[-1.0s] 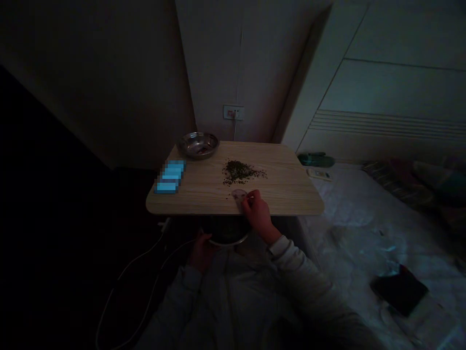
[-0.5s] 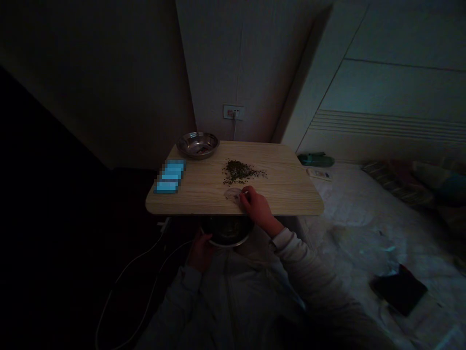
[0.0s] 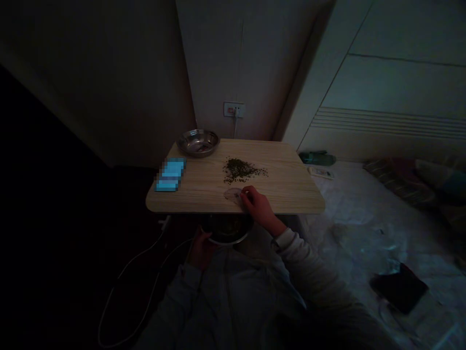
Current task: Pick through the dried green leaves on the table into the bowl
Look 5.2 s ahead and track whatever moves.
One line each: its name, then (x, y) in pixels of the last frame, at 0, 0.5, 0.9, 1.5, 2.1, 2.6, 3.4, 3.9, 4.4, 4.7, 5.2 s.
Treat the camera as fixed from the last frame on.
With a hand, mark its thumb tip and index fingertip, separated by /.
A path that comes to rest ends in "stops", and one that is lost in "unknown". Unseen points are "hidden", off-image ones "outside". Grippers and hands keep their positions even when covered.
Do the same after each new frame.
clear plastic scraper: (233, 195) (233, 195) (233, 196) (235, 194) (231, 192) (234, 194) (230, 204) (238, 204) (242, 195) (241, 195) (238, 198)
right hand: (241, 195)/(241, 194) (240, 196)/(240, 195) (241, 195)/(240, 194) (242, 191)/(238, 190) (236, 190)/(232, 189) (241, 191)/(236, 189) (239, 205)/(235, 203) (247, 205)/(243, 203) (250, 195)/(248, 193) (250, 196)/(248, 194) (246, 199)/(244, 197)

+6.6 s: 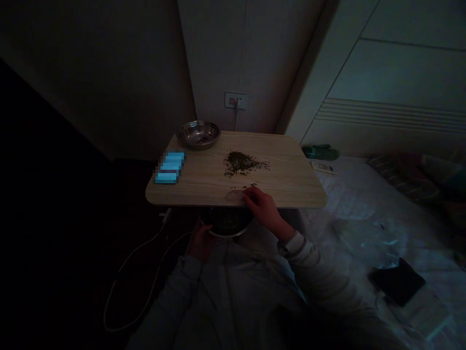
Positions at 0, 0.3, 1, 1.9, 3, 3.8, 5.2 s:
clear plastic scraper: (235, 197) (245, 194) (244, 194) (242, 192) (244, 190) (243, 187) (239, 191)
right hand: (244, 198)/(241, 195) (254, 194)/(252, 191) (253, 194)/(251, 192) (251, 192)/(249, 189) (252, 190)/(250, 188) (252, 187)/(250, 186) (250, 189)/(246, 188)

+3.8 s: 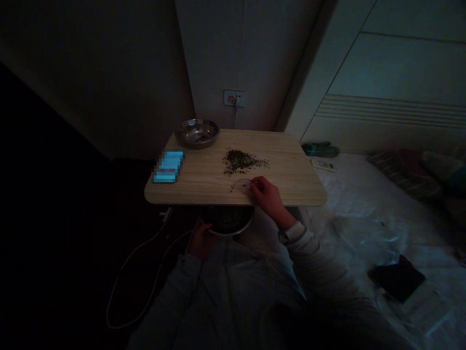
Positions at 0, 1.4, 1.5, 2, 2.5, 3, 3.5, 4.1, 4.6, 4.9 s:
clear plastic scraper: (242, 186) (239, 190) (238, 190) (235, 192) (235, 196) (238, 193) (237, 192) (231, 201) (238, 204) (228, 196)
right hand: (251, 185)/(249, 184) (249, 187)/(245, 186) (248, 188)/(245, 188) (244, 191)/(241, 189) (244, 194)/(241, 193) (248, 194)/(246, 193) (246, 191)/(243, 189) (241, 201)/(238, 200) (248, 208)/(242, 206) (240, 205)/(234, 203)

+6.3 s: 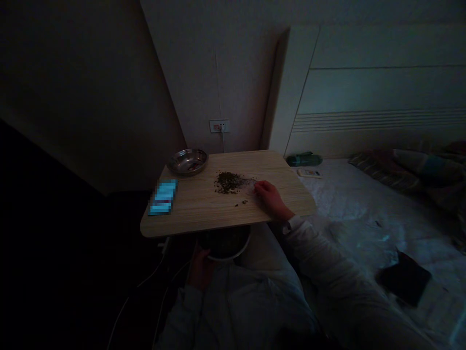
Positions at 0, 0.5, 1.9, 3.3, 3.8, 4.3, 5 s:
clear plastic scraper: (248, 186) (249, 200) (239, 205) (256, 195) (253, 197) (250, 210) (235, 197)
steel bowl: (224, 239) (230, 240) (229, 240) (239, 250) stops
left hand: (211, 249)/(209, 237) (216, 249)/(212, 236) (215, 250)/(211, 236) (220, 255)/(220, 249) unknown
right hand: (254, 184)/(254, 188) (257, 197)/(255, 199) (247, 201)/(245, 201) (265, 189)/(261, 190) (261, 194)/(258, 194) (259, 211)/(254, 210) (244, 204)/(240, 203)

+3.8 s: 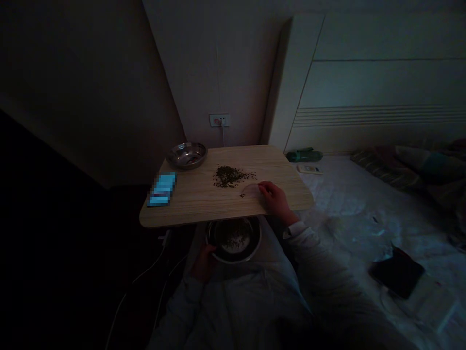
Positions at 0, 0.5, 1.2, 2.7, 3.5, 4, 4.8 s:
clear plastic scraper: (251, 191) (248, 203) (233, 191) (251, 198) (239, 202) (229, 216) (242, 202)
small batch of dried green leaves: (242, 195) (242, 195) (242, 195) (242, 195) (234, 204) (231, 202) (232, 201)
right hand: (259, 187)/(256, 188) (257, 204)/(252, 203) (242, 197)/(238, 196) (260, 197)/(257, 195) (247, 201)/(244, 199) (238, 215)/(233, 212) (250, 203)/(247, 200)

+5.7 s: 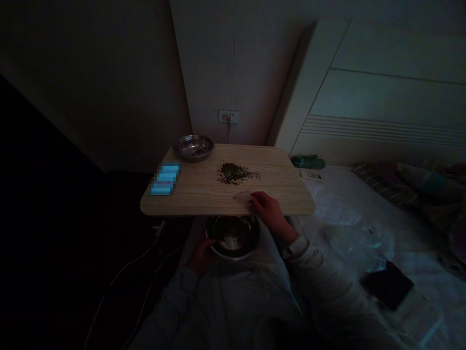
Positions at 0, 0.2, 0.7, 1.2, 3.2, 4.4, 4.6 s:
clear plastic scraper: (244, 197) (244, 197) (243, 198) (244, 199) (227, 206) (259, 182) (261, 179)
right hand: (252, 200)/(248, 197) (252, 201)/(249, 197) (251, 200)/(248, 197) (252, 201)/(249, 197) (235, 206)/(231, 202) (266, 184)/(265, 183) (269, 179)/(267, 177)

